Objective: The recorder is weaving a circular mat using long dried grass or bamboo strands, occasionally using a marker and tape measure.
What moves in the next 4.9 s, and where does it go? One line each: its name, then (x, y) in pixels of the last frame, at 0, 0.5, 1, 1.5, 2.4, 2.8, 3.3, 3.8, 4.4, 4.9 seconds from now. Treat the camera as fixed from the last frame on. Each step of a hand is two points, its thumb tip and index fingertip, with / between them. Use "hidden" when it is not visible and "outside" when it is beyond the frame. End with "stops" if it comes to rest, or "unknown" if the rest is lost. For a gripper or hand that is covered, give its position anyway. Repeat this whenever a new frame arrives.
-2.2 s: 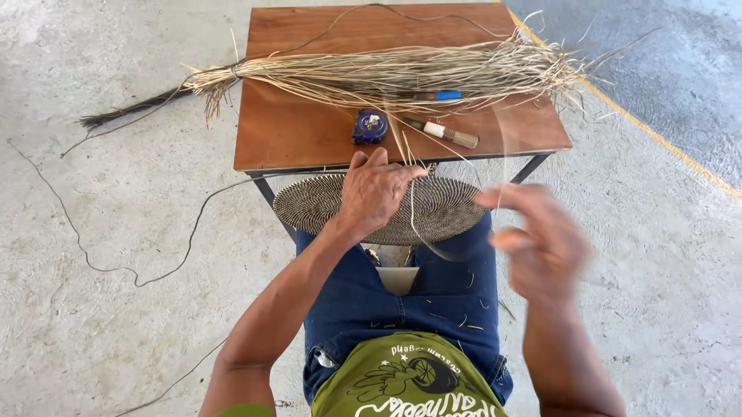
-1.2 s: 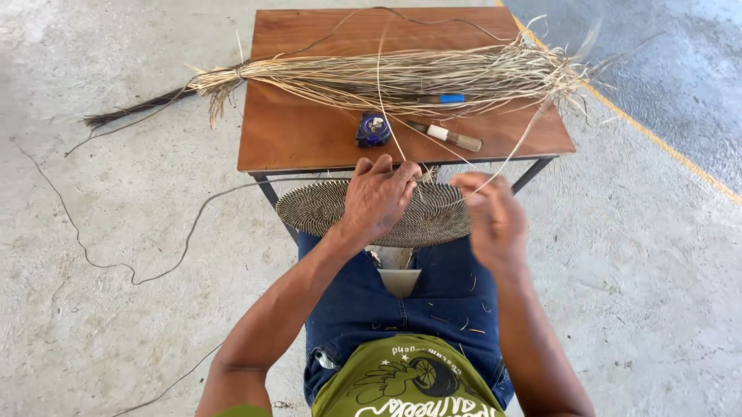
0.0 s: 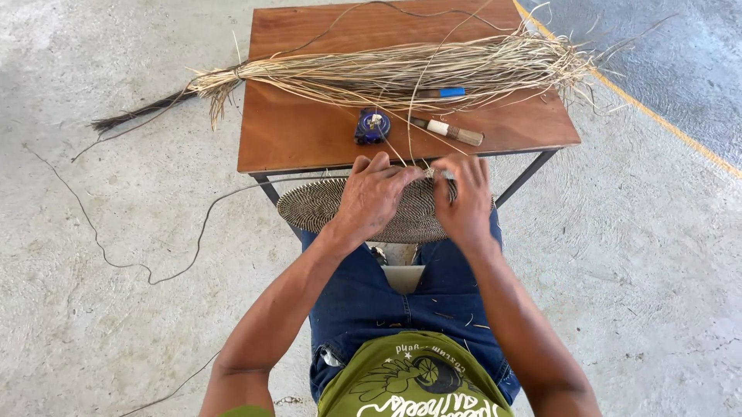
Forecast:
pale dried grass weaving strand: (413, 98) (401, 114) (407, 106) (407, 112) (449, 276) (449, 264) (494, 265) (498, 259) (470, 260) (486, 264)
left hand: (406, 185)/(422, 174) (418, 184)/(423, 172) (416, 182)/(422, 173) (414, 183)/(421, 174) (411, 191)/(419, 181) (406, 205)/(421, 186) (409, 204)/(412, 186) (409, 206)/(417, 181) (409, 204)/(413, 187) (418, 199)/(414, 191)
right hand: (435, 178)/(435, 164) (423, 190)/(425, 180) (421, 190)/(425, 181) (434, 218)/(450, 204) outside/(632, 416) (410, 165)/(404, 157) (427, 168)/(430, 166) (423, 177)/(425, 170) (419, 179)/(421, 170) (421, 187)/(422, 173)

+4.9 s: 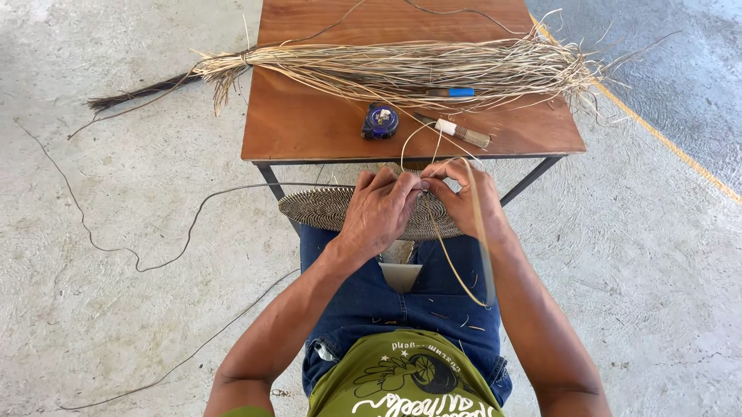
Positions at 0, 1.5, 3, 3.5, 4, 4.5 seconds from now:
pale dried grass weaving strand: (487, 266) (445, 297) (479, 249) (491, 235) (440, 198) (377, 85)
left hand: (423, 197)/(419, 189) (427, 197)/(434, 165) (408, 201)/(416, 186) (413, 200)/(432, 179) (411, 187)/(430, 173) (412, 185)/(428, 175)
right hand: (426, 186)/(427, 172) (456, 214)/(431, 210) (440, 190)/(442, 188) (433, 163)/(437, 163) (430, 208)/(424, 198) (451, 209)/(445, 188)

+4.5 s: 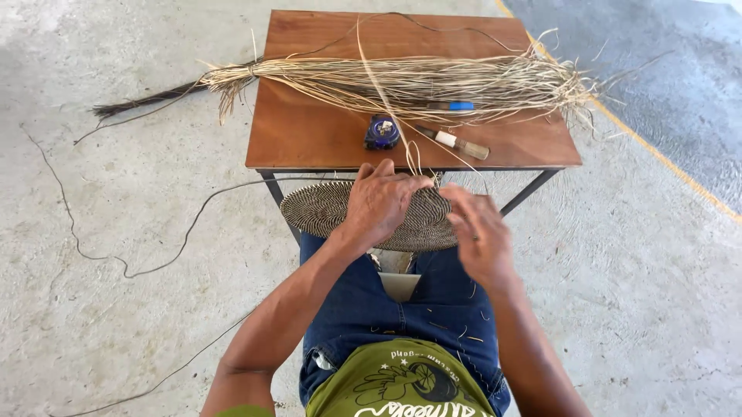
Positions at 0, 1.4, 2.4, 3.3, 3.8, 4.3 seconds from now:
pale dried grass weaving strand: (380, 93) (513, 155) (495, 182) (434, 126) (464, 201) (448, 271)
left hand: (414, 190)/(429, 180) (412, 191)/(419, 180) (411, 189)/(421, 174) (414, 176)/(408, 173) (414, 188)/(408, 180) (414, 197)/(413, 185)
right hand: (452, 214)/(446, 194) (440, 196)/(444, 169) (426, 201)/(429, 193) (428, 213)/(433, 210) (510, 232)/(510, 224) (433, 198)/(434, 191)

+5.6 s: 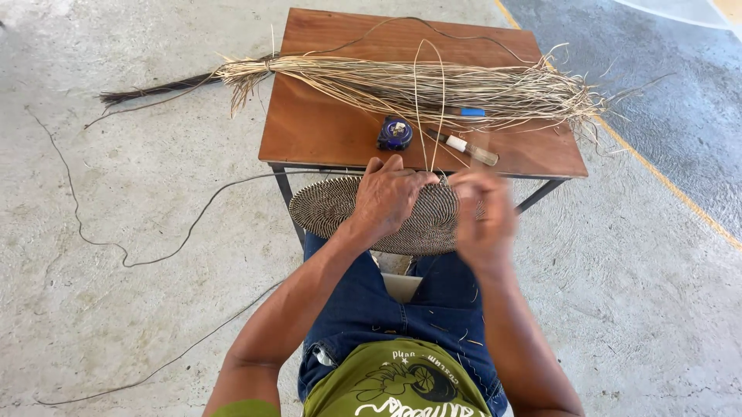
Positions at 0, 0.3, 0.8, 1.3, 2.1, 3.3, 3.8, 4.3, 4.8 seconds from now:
pale dried grass weaving strand: (438, 64) (429, 67) (399, 259) (439, 177) (438, 181) (480, 162) (498, 166) (433, 149) (410, 139)
left hand: (421, 187)/(434, 176) (423, 184)/(436, 175) (419, 202)/(434, 188) (417, 213)/(435, 185) (420, 213)/(428, 193) (428, 202)/(420, 196) (428, 200)/(421, 198) (420, 203)/(436, 188) (423, 196)/(434, 182)
right hand: (464, 188)/(463, 182) (649, 226)/(673, 223) (508, 225)/(508, 201) (435, 185)/(433, 180) (436, 192)/(436, 188) (449, 190)/(449, 178) (441, 198)/(438, 191) (430, 182)/(430, 171) (423, 216)/(424, 211)

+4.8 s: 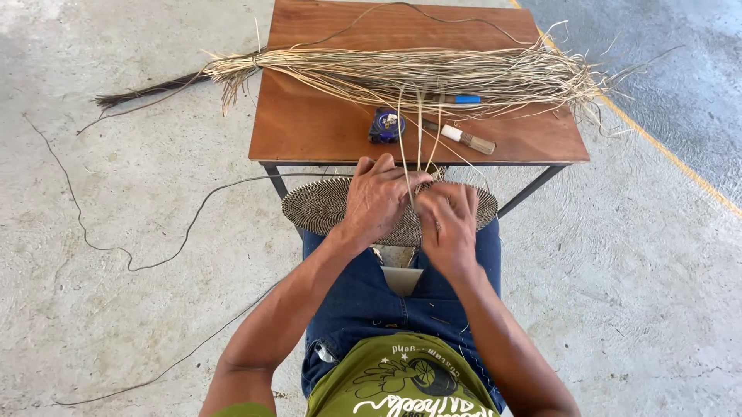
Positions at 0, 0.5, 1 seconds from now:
pale dried grass weaving strand: (401, 133) (384, 90) (411, 209)
right hand: (419, 211)/(418, 205) (417, 208)/(422, 199) (392, 276)/(393, 268)

